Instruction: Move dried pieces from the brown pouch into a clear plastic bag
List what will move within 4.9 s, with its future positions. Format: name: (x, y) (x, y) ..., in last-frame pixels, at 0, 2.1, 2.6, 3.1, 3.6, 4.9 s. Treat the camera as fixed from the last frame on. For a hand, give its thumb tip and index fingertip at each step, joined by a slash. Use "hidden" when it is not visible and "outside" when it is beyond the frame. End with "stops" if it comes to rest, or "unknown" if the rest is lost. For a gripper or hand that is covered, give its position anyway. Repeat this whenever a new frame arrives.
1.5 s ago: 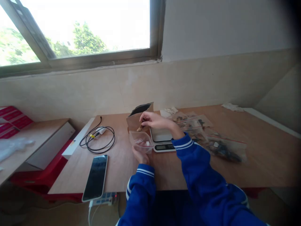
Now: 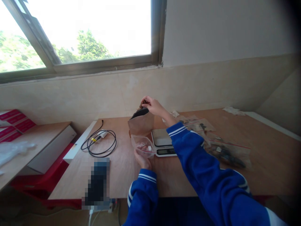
clear zip bag: (143, 146) (156, 139) (150, 137) (145, 151) (137, 156) (137, 156)
clear zip bag: (202, 139) (202, 139) (202, 139) (200, 142) (204, 142) (196, 168)
left hand: (137, 149)/(140, 145) (153, 146)/(153, 146) (147, 143)/(148, 147) (140, 151)/(138, 154) (147, 157)/(145, 148) (180, 169)/(177, 170)
right hand: (143, 105)/(142, 103) (157, 125)/(154, 126) (157, 146)/(158, 136) (182, 146)/(184, 137) (191, 143)/(188, 138) (177, 161)/(173, 165)

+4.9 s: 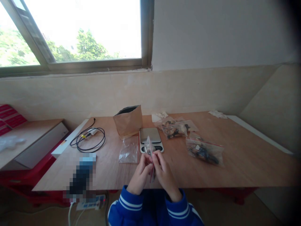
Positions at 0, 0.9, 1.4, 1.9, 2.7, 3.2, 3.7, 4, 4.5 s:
clear zip bag: (150, 154) (152, 160) (151, 158) (132, 140) (136, 142) (138, 143) (133, 140) (132, 140) hidden
pinch of dried brown pieces: hidden hidden hidden hidden hidden hidden (141, 125) (134, 99) (128, 106)
left hand: (154, 162)/(152, 164) (137, 155)/(135, 165) (144, 151)/(154, 151) (130, 138)/(135, 136) (133, 139)/(137, 138) (134, 140)/(136, 139) (131, 140)/(135, 138) (130, 139)/(134, 138) unknown
right hand: (153, 156)/(151, 160) (168, 152)/(167, 158) (165, 152)/(161, 159) (153, 151)/(147, 147) (136, 143)/(135, 138) (138, 145)/(135, 140) (136, 127)/(138, 123) (130, 101)/(133, 96) (128, 108)/(126, 106)

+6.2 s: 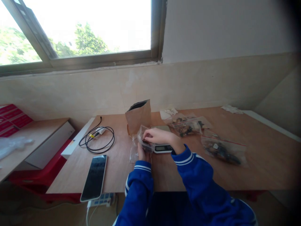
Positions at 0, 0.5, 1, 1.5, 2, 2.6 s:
pinch of dried brown pieces: hidden hidden hidden (143, 134) (142, 98) (142, 105)
right hand: (146, 139)/(145, 141) (147, 149)/(144, 144) unknown

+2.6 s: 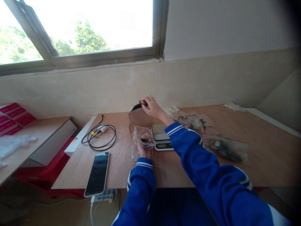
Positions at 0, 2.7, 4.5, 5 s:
dark dried piece: (145, 141) (147, 142) (145, 107) (143, 108)
right hand: (142, 105)/(140, 103) (146, 143)/(143, 140) (141, 108)/(141, 108) (138, 109)/(141, 108)

